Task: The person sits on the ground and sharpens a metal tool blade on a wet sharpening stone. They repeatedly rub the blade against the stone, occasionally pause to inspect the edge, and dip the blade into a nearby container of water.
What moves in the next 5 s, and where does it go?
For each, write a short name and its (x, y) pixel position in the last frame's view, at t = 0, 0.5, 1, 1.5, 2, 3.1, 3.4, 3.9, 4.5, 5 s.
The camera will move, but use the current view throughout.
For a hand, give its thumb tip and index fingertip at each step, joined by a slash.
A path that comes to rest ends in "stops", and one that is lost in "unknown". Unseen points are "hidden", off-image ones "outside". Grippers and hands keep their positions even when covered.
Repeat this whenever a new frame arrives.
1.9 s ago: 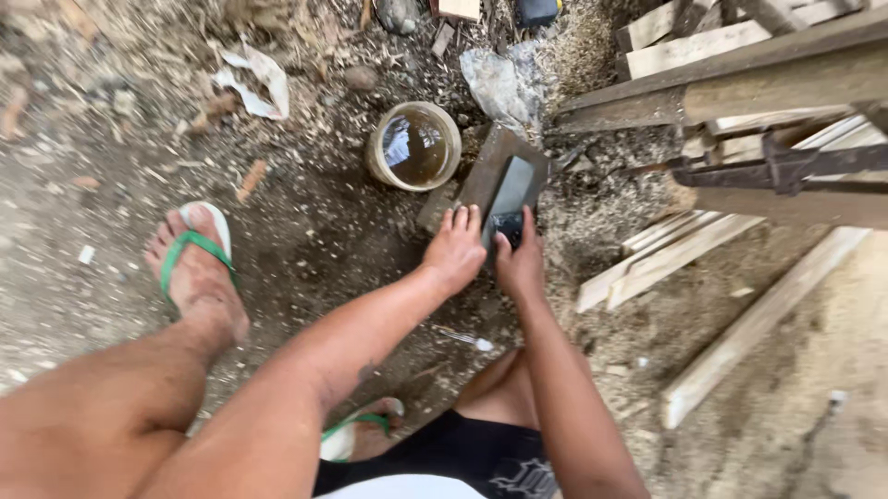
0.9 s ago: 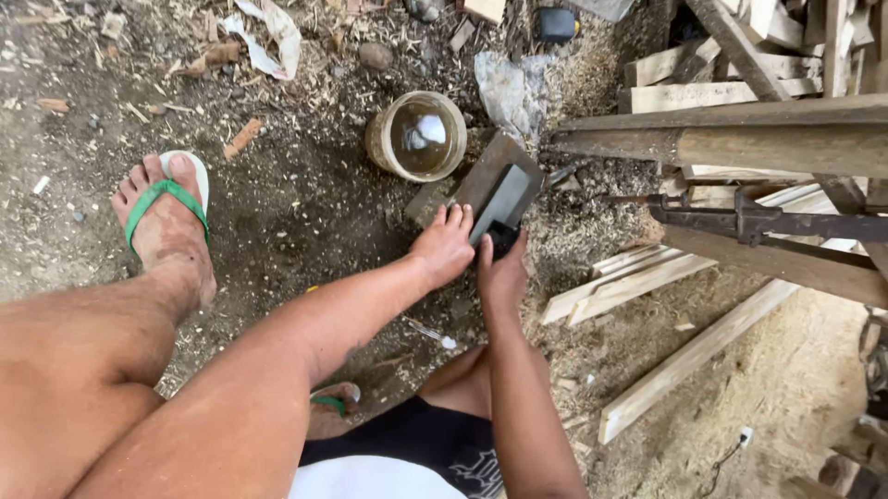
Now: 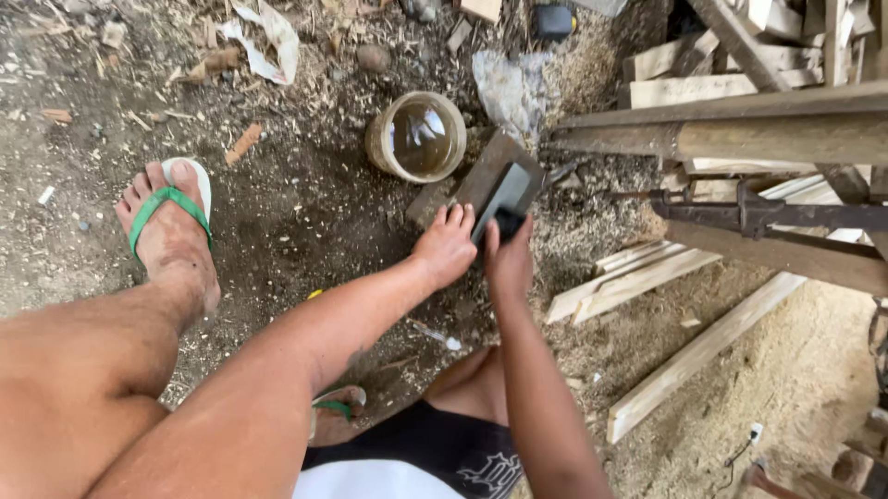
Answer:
dark metal plane blade: (508, 223) (510, 219) (507, 221) (506, 221) (506, 223) (555, 312) (556, 331) (511, 333) (495, 333) (487, 348)
left hand: (464, 250)/(461, 236) (464, 249)/(462, 234) (465, 250)/(462, 233) (467, 247)/(465, 231) (466, 248)/(464, 231) (595, 358)/(586, 271) (585, 375)/(582, 301) (559, 358)/(547, 305) (536, 345)/(507, 298) (557, 353)/(525, 326)
right hand: (492, 218)/(535, 207) (494, 216)/(538, 205) (492, 217)/(538, 206) (490, 217)/(535, 206) (490, 217)/(536, 207) (551, 305)/(531, 274) (549, 323)/(532, 296) (506, 314)/(480, 299) (499, 317)/(462, 303) (488, 317)/(457, 316)

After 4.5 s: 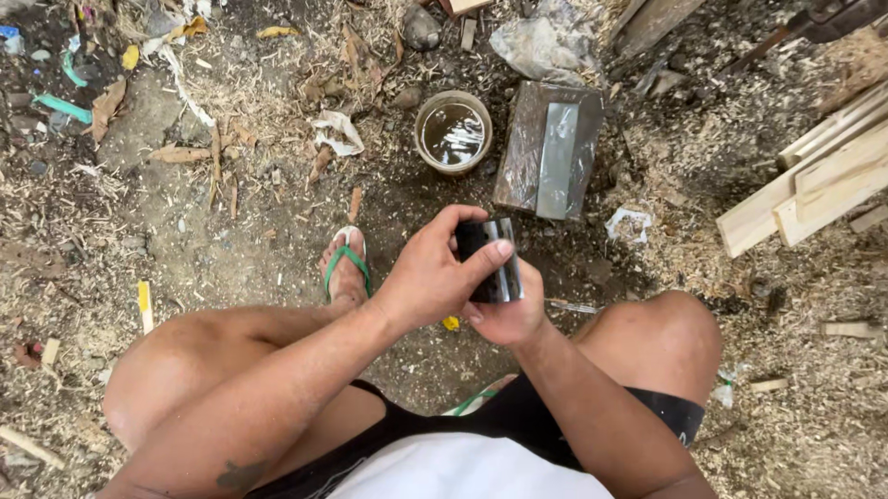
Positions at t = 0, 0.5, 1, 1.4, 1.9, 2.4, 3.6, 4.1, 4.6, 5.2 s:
dark metal plane blade: (490, 256) (479, 270) (488, 268) (491, 259) (487, 258) (489, 256) (483, 262) (561, 155) (560, 176) (557, 122)
left hand: (506, 248)/(486, 220) (507, 244)/(495, 236) (508, 244)/(495, 232) (515, 280)/(497, 212) (521, 292)/(494, 216) (521, 281)/(498, 214) (493, 265)/(489, 217) (459, 311)/(473, 226) (433, 331)/(451, 246) (428, 325)/(425, 332)
right hand: (502, 243)/(458, 242) (498, 247)/(461, 255) (498, 247)/(463, 264) (500, 259)/(465, 262) (505, 253)/(473, 249) (503, 261)/(470, 252) (465, 291)/(479, 247) (545, 156)/(584, 140) (543, 170)/(584, 160) (542, 122)/(587, 106)

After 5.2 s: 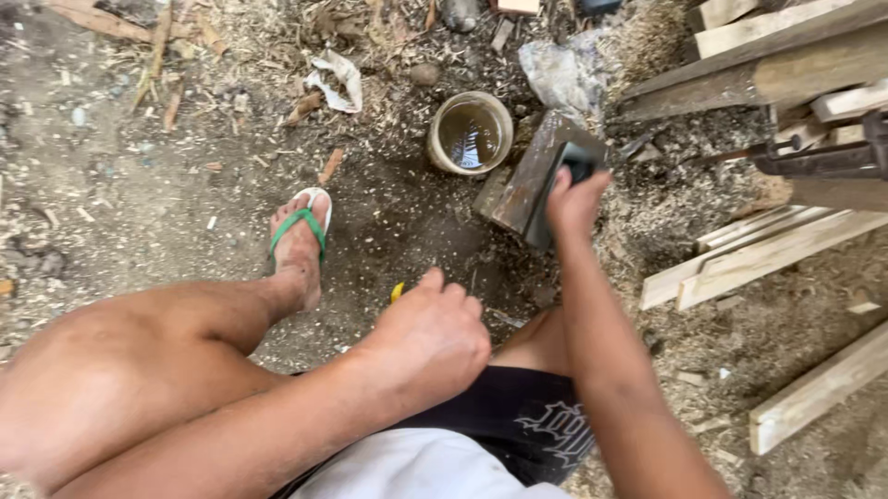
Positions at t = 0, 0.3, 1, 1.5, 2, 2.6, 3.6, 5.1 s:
dark metal plane blade: (576, 166) (566, 208) (590, 150) (582, 166) (587, 156) (592, 145) (591, 140) (594, 138)
left hand: (466, 353)/(453, 355) (504, 350)/(488, 343) (474, 377)/(462, 323) (466, 369)/(452, 316) (442, 333)/(442, 310) (471, 335)/(464, 314) (451, 347)/(447, 318) (446, 370)/(451, 330)
right hand: (564, 161)/(605, 162) (546, 197)/(584, 199) (576, 144)/(614, 145) (567, 164)/(597, 169) (568, 154)/(604, 157) (573, 146)/(613, 145) (574, 137)/(616, 134) (575, 125)/(612, 126)

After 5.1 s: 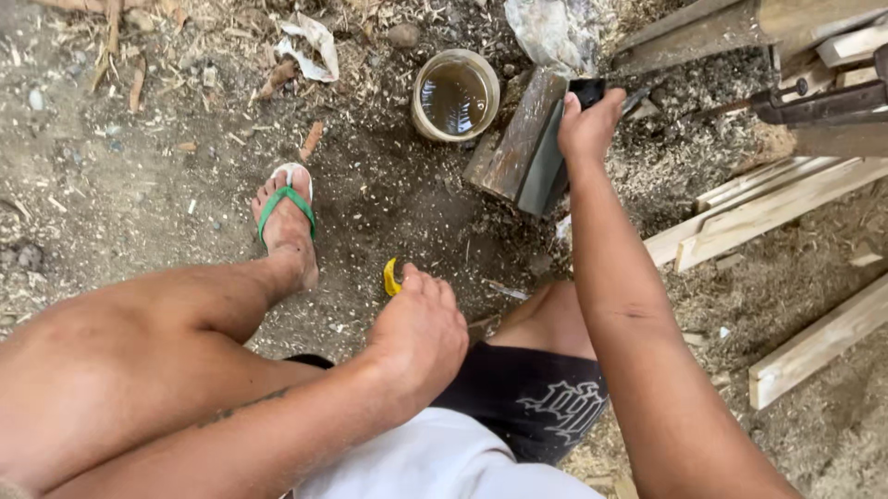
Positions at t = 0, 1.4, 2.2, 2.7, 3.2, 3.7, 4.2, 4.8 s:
dark metal plane blade: (587, 93) (578, 118) (558, 166) (554, 255) (548, 290) (552, 295) (565, 305) (556, 303)
left hand: (438, 344)/(442, 304) (451, 345)/(457, 303) (457, 342)/(457, 309) (590, 300)/(568, 190) (579, 328)/(581, 250) (603, 326)/(578, 267) (604, 340)/(591, 275) (591, 344)/(591, 272)
right hand: (566, 79)/(606, 78) (562, 107)/(606, 104) (541, 159)/(575, 160) (540, 256)/(515, 225) (538, 279)/(506, 257) (494, 311)/(522, 279) (507, 315)/(529, 287) (509, 310)/(530, 287)

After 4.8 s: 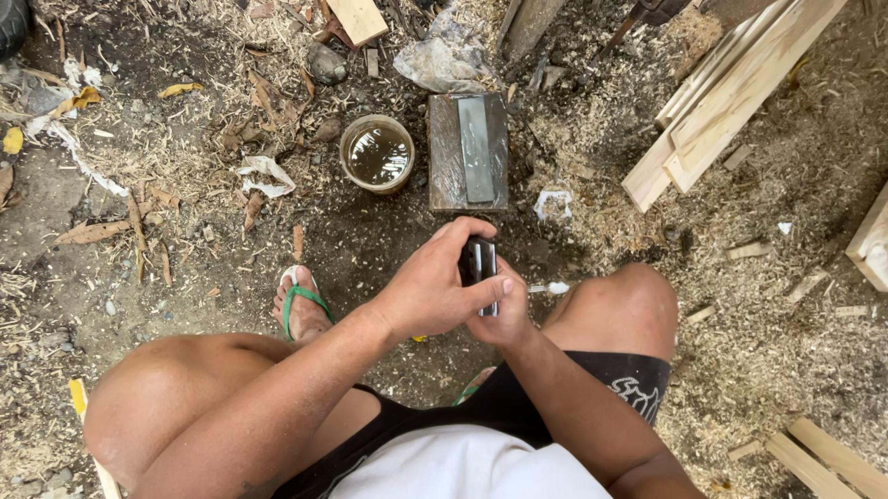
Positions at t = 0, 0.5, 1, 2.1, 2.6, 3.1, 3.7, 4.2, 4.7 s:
dark metal plane blade: (480, 269) (507, 193) (485, 149) (476, 144) (480, 143) (483, 140) (468, 98) (469, 91) (466, 88)
left hand: (509, 288)/(490, 228) (446, 263)/(426, 188) (395, 319)/(394, 270) (378, 338)/(386, 291) (381, 336)/(384, 293) (375, 331)/(378, 288) (369, 329)/(373, 283) (379, 333)/(380, 292) (372, 329)/(374, 288)
right hand: (455, 295)/(461, 267) (500, 190)/(505, 186) (469, 155)/(505, 140) (457, 145)/(501, 113) (461, 146)/(495, 116) (464, 145)/(498, 112) (454, 112)/(490, 92) (450, 101)/(488, 75) (447, 98)/(487, 71)

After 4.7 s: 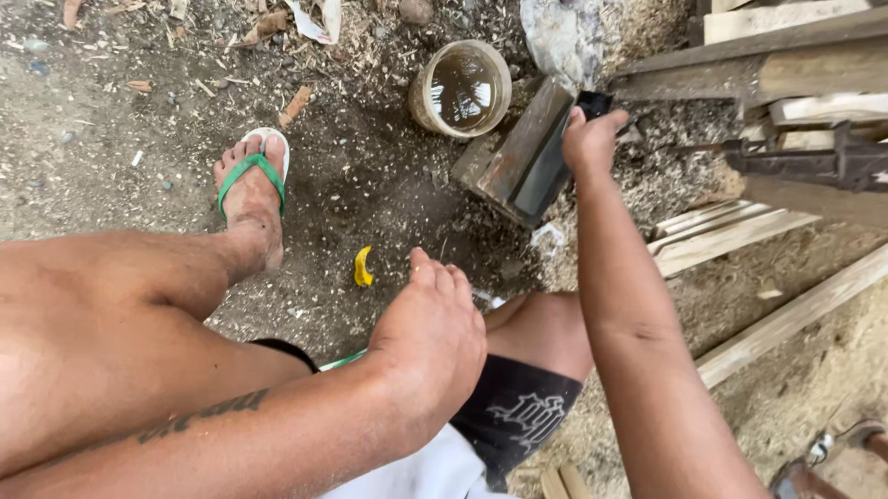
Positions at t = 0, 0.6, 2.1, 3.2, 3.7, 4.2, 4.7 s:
dark metal plane blade: (594, 105) (574, 143) (553, 177) (451, 87) (571, 163) (588, 100) (587, 108)
left hand: (449, 340)/(457, 286) (456, 345)/(458, 295) (449, 348)/(460, 292) (407, 361)/(443, 304) (437, 352)/(449, 297) (421, 334)/(432, 287) (414, 332)/(429, 280)
right hand: (574, 101)/(620, 106) (556, 145)/(604, 142) (540, 176)/(579, 176) (459, 99)/(467, 66) (564, 164)/(587, 151) (578, 104)/(617, 78) (579, 114)/(614, 85)

